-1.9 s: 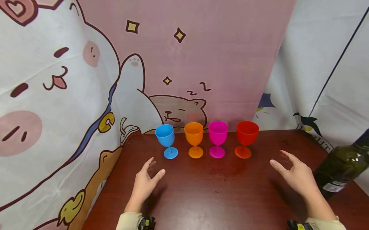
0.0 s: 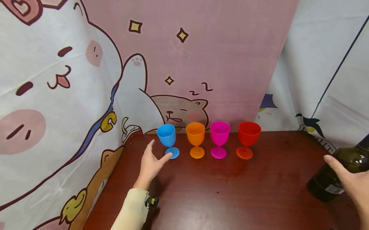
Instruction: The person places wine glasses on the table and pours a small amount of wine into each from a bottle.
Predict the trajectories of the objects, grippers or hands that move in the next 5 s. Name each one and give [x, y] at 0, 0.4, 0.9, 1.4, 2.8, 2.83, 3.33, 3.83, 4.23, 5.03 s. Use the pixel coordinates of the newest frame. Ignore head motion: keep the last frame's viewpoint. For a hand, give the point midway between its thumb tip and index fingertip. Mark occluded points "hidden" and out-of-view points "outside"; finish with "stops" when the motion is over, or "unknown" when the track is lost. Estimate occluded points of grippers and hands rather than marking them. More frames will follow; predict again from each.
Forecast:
blue plastic goblet: [168, 139] [168, 139] [169, 138] [169, 141] [196, 163] stops
dark green wine bottle: [340, 170] [342, 171] [343, 170] [343, 170] [341, 171] [341, 171] [338, 171] [326, 161] [301, 149] [257, 138]
left hand: [166, 147] [168, 134] [171, 130] [172, 134] [200, 156] stops
right hand: [364, 149] [362, 150] [355, 154] [352, 152] [360, 153] [361, 153] [359, 152] [323, 145] [300, 139] [252, 134]

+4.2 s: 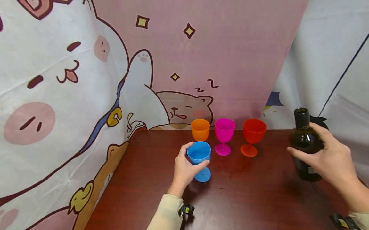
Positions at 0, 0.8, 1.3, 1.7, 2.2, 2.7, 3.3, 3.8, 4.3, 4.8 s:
dark green wine bottle: [307, 147] [263, 135] [269, 140] [264, 140] stops
right hand: [307, 137] [258, 131] [245, 138] [238, 141] [234, 143] [234, 144] [235, 144] stops

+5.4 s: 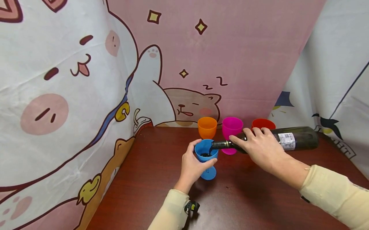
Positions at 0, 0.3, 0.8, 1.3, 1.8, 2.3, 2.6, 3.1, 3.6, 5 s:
blue plastic goblet: [207, 157] [207, 157] [207, 157] [207, 157] [208, 157] [207, 157] [207, 156] [208, 156] [207, 157] [182, 132]
dark green wine bottle: [272, 140] [269, 142] [236, 151] [260, 136] [320, 150] [328, 158] [326, 160] [323, 160] stops
left hand: [212, 149] [212, 149] [212, 149] [212, 149] [212, 149] [212, 148] [212, 148] [212, 149] [212, 149] [184, 124]
right hand: [244, 143] [241, 144] [228, 148] [265, 124] [331, 135] [338, 143] [337, 145] [333, 149] stops

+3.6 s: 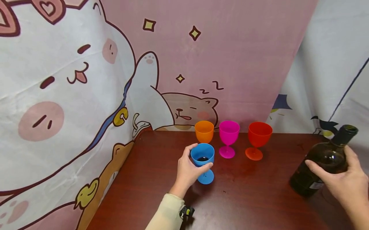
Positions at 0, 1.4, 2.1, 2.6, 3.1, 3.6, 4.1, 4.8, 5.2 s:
blue plastic goblet: [203, 161] [179, 136] stops
orange plastic goblet: [204, 136] [204, 136] [204, 136] [205, 136] [208, 144] [215, 161] [219, 168] stops
dark green wine bottle: [321, 165] [320, 165] [321, 165] [321, 165] [320, 165] [321, 164] [320, 164] [295, 154] [285, 150]
left hand: [208, 153] [181, 128] [210, 126] [210, 126] [214, 134] [222, 153] [225, 160] stops
right hand: [331, 152] [330, 153] [330, 153] [331, 153] [331, 153] [331, 153] [330, 153] [287, 148] [267, 149]

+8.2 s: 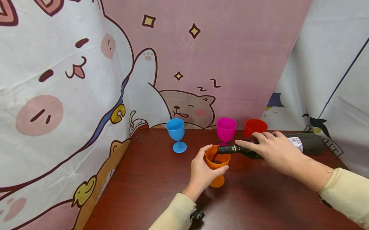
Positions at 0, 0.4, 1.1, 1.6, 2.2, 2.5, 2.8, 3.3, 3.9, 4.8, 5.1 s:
orange plastic goblet: [217, 164] [217, 164] [218, 164] [218, 164] [219, 163] [219, 163] [219, 163] [209, 148] [203, 132] stops
dark green wine bottle: [278, 145] [251, 156] [283, 147] [314, 159] [320, 162] stops
left hand: [224, 156] [224, 155] [224, 156] [224, 156] [224, 156] [224, 156] [223, 156] [213, 140] [205, 123] [204, 123] [211, 121]
right hand: [253, 151] [241, 151] [290, 135] [323, 146] [330, 150] [329, 152] stops

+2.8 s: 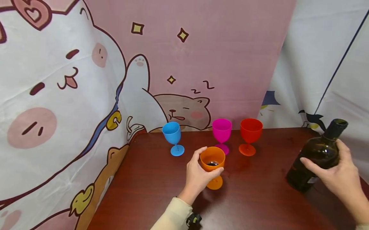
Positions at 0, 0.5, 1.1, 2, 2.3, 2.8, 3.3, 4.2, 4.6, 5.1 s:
orange plastic goblet: [213, 165] [203, 150] [197, 134] stops
magenta plastic goblet: [222, 135] [222, 135] [222, 135] [222, 135] [222, 135] [222, 135] [223, 134] [225, 141] [222, 154] [220, 160]
left hand: [218, 158] [208, 142] [200, 125] [199, 125] [205, 123] [229, 124] [228, 124] [231, 132] [228, 144] [226, 150]

